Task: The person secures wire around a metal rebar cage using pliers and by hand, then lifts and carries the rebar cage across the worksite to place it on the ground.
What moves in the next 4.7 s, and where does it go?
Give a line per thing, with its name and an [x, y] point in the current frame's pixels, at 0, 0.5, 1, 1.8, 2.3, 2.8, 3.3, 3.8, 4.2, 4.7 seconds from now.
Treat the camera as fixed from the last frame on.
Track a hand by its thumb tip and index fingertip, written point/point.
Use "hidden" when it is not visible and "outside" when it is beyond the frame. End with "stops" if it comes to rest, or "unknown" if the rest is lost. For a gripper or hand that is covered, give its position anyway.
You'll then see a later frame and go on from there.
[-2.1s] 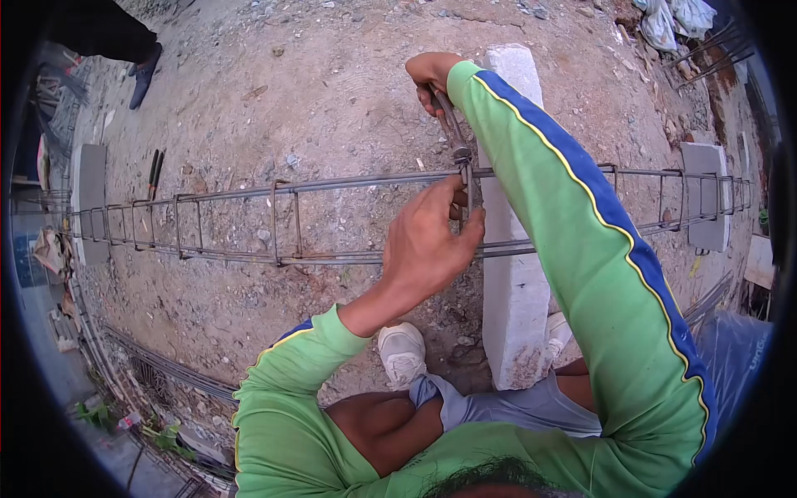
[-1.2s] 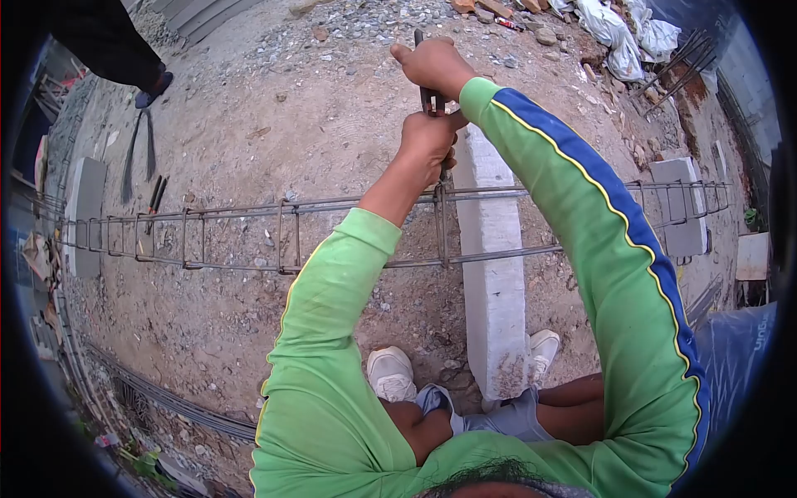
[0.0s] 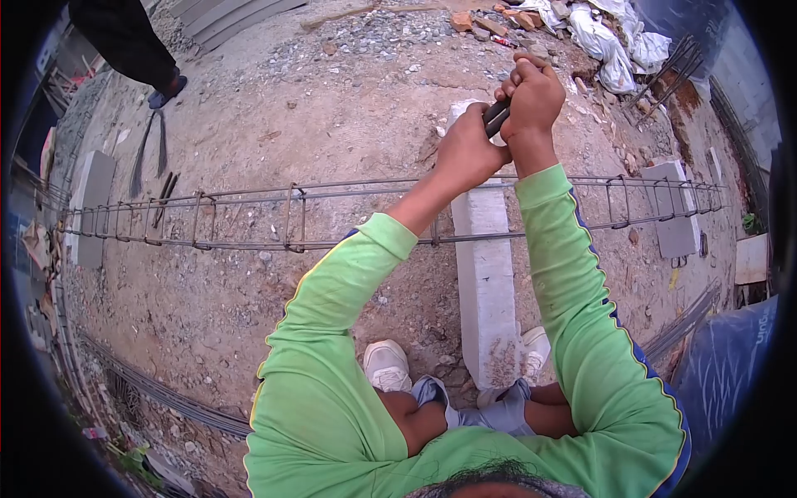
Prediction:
dark metal pliers: [491, 122] [444, 119] [474, 98] [467, 87] [455, 111] [426, 107] [506, 176] [513, 315] [512, 314] [495, 322]
left hand: [514, 150]/[493, 126] [477, 129]/[460, 135] [478, 102]/[463, 105] [487, 102]/[461, 96] [489, 118]/[489, 124] [452, 94]/[453, 114] [423, 143]/[420, 122] [429, 248]/[429, 172] [401, 235]/[433, 173] [408, 239]/[434, 175]
right hand: [520, 59]/[515, 57] [442, 26]/[413, 32] [461, 21]/[459, 26] [456, 16]/[452, 23] [467, 24]/[445, 22] [422, 30]/[439, 23] [437, 81]/[467, 90] [439, 339]/[443, 320] [438, 348]/[435, 324] [508, 248]/[505, 218]

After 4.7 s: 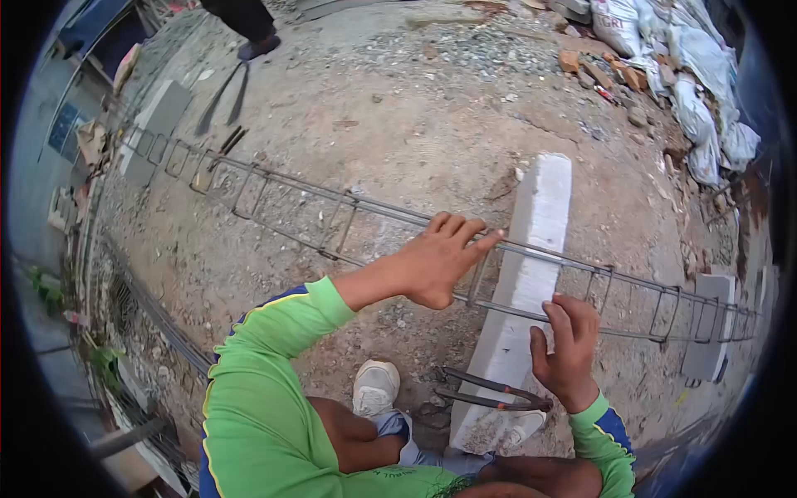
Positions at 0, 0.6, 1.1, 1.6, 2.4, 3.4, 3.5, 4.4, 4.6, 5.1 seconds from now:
long steel rebar cage: [417, 249] [405, 268] [388, 259] [171, 207] hidden hidden hidden hidden hidden hidden
left hand: [445, 286]/[496, 231] [447, 293]/[499, 235] [431, 358]/[377, 277] [67, 221]/[61, 161] unknown
right hand: [539, 334]/[549, 305] [527, 323]/[529, 302] [581, 318]/[577, 310] unknown

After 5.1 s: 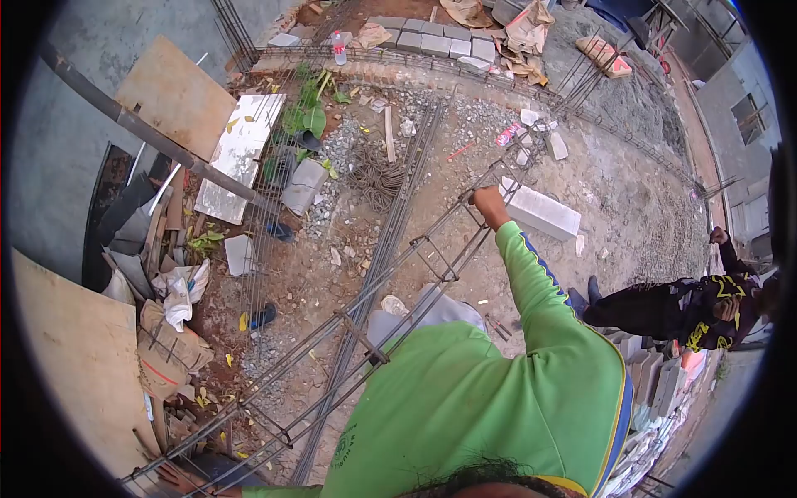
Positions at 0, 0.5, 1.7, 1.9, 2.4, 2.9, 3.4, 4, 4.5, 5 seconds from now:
long steel rebar cage: [361, 326] [359, 230] [393, 56] [391, 33] outside outside outside outside stops
left hand: [176, 483]/[156, 462] [208, 425]/[185, 403] [290, 153]/[277, 186] [303, 101]/[292, 134] [331, 2]/[320, 19] outside outside outside outside outside
right hand: [473, 197]/[475, 200] [482, 60]/[484, 61] outside outside outside outside outside outside outside outside

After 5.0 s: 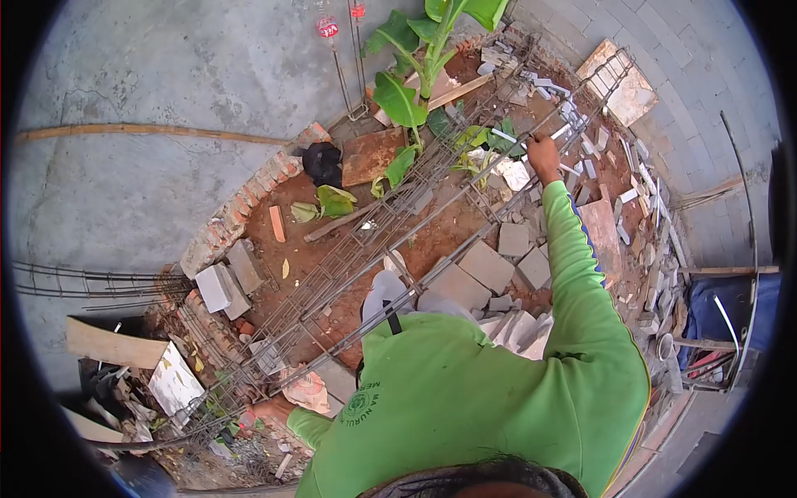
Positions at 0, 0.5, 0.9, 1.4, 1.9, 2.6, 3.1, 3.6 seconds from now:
long steel rebar cage: [396, 280] [424, 225] [447, 190] [439, 156] [433, 164] [361, 228] [364, 231] [344, 250]
left hand: [244, 399]/[244, 387] [285, 351]/[287, 346] [344, 304]/[347, 301] [375, 255]/[375, 250] [396, 200]/[390, 204] [399, 192]/[392, 195] [398, 188]/[390, 192] [424, 240]/[422, 243]
right hand: [529, 138]/[531, 136] [530, 100]/[532, 101] [513, 104]/[513, 106] [500, 80]/[499, 80] [518, 143]/[516, 144] [517, 129]/[516, 132] [515, 148]/[514, 151] [455, 125]/[454, 127]

